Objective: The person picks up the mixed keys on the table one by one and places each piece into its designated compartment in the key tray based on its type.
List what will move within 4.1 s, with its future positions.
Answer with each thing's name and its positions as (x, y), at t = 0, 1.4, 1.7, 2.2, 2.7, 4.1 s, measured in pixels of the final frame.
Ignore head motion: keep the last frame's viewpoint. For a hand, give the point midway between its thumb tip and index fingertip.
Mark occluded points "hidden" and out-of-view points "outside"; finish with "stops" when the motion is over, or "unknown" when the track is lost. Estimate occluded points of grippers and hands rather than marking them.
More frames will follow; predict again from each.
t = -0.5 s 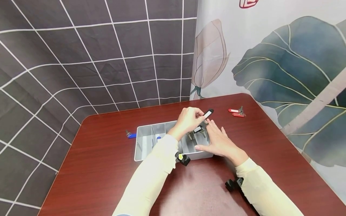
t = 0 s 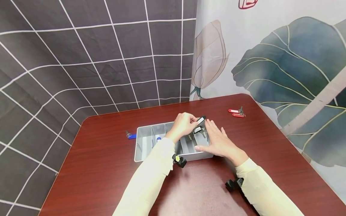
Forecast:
key with black tag: (201, 120) (203, 135) stops
left hand: (200, 123) (148, 110) (131, 116) (125, 126) (128, 129) (133, 136)

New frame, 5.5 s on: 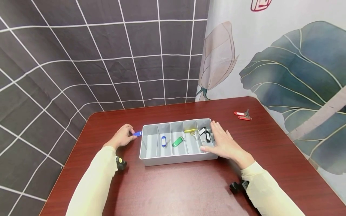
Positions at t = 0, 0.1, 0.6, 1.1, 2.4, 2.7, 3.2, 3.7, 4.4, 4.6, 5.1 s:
key with blue tag: (137, 134) (137, 134) (137, 133) (136, 133) (132, 130) (133, 127) (142, 124) (156, 125) (167, 124) (169, 124) (165, 129)
left hand: (136, 137) (136, 136) (136, 136) (136, 135) (131, 132) (132, 130) (141, 127) (155, 128) (167, 128) (168, 128) (165, 133)

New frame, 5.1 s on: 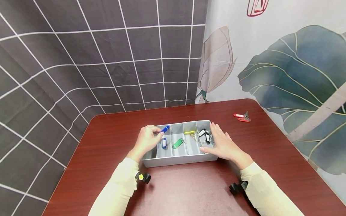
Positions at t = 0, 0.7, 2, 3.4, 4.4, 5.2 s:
key with blue tag: (165, 130) (166, 142) stops
left hand: (165, 134) (164, 134) (149, 138) (150, 145) unknown

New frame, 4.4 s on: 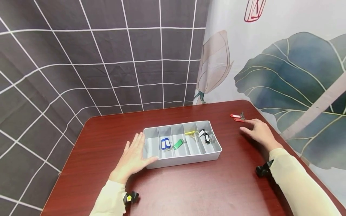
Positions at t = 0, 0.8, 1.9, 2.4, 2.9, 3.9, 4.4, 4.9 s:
key with red tag: (240, 120) (240, 120) (240, 120) (239, 120) (236, 120) (232, 122) stops
right hand: (246, 125) (252, 120) (250, 121) (246, 120) (243, 121) (239, 126) stops

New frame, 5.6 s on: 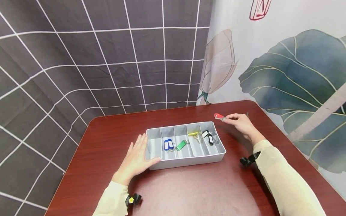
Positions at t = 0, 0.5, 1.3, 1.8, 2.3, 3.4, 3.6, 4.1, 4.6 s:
key with red tag: (219, 116) (207, 116) (185, 126) (165, 134) (157, 135) (160, 140) (156, 148) stops
right hand: (227, 119) (216, 118) (194, 128) (173, 134) (164, 135) (161, 135) (162, 133) (174, 124) (209, 114)

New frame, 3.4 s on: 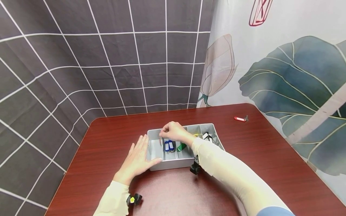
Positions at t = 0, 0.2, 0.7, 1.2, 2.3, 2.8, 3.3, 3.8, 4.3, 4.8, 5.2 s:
key with red tag: (161, 141) (157, 149) stops
right hand: (162, 136) (163, 134) (175, 125) (210, 116) (249, 122) (251, 120) (248, 119) (243, 119) (242, 120) (242, 121) (241, 124)

